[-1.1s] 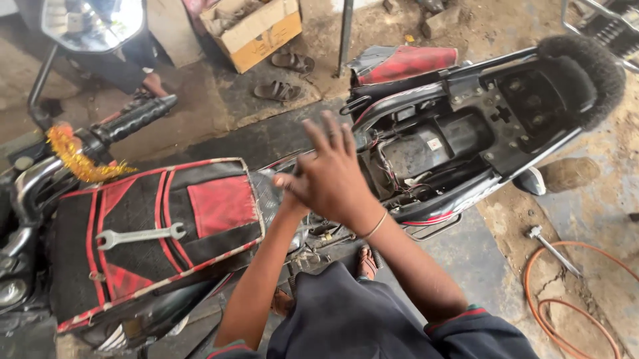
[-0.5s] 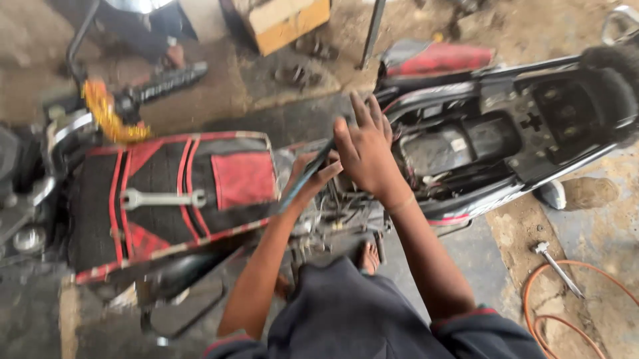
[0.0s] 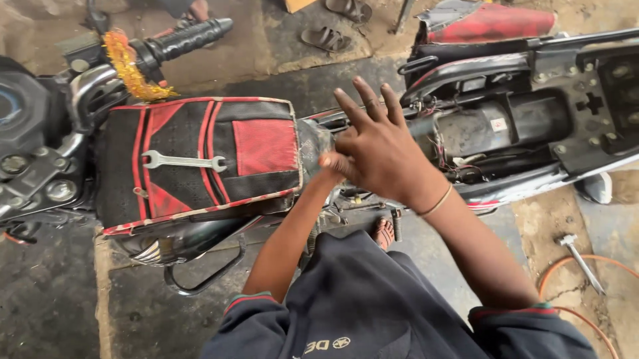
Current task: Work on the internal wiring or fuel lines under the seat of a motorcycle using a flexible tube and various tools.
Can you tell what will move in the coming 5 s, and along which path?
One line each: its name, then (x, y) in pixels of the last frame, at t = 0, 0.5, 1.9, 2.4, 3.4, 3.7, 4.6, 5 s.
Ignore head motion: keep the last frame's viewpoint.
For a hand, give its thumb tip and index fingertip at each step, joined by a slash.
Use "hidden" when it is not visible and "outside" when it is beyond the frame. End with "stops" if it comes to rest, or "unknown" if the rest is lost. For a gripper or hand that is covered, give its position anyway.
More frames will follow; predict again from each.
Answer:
blue T-handle socket wrench: (340, 138) (345, 135) (354, 99) (360, 82) (384, 114) (371, 95) (295, 56) (276, 51)
left hand: (385, 145)/(386, 109) (354, 123)/(361, 124) (375, 123)/(379, 115) (367, 113)/(372, 111) (394, 132)/(392, 134) (379, 142)/(382, 143) (333, 56)/(333, 75) (309, 41)/(312, 58)
right hand: (321, 165)/(347, 152) (369, 98)/(354, 93) (367, 138)/(364, 107) (387, 92)/(399, 84) (380, 104)/(405, 109) (344, 100)/(351, 98) (355, 163)/(359, 149) (348, 164)/(350, 159)

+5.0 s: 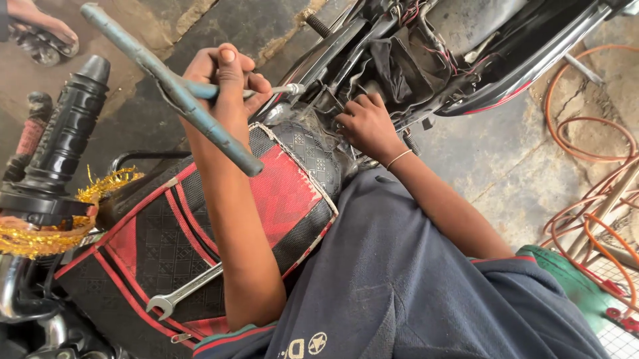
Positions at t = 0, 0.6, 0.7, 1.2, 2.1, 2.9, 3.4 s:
blue T-handle socket wrench: (190, 90) (183, 88) (183, 86) (184, 84) (198, 78) stops
right hand: (342, 129)/(342, 123) (342, 122)/(344, 116) (340, 123)/(343, 113) (340, 115)/(344, 105) (340, 125)/(340, 112) stops

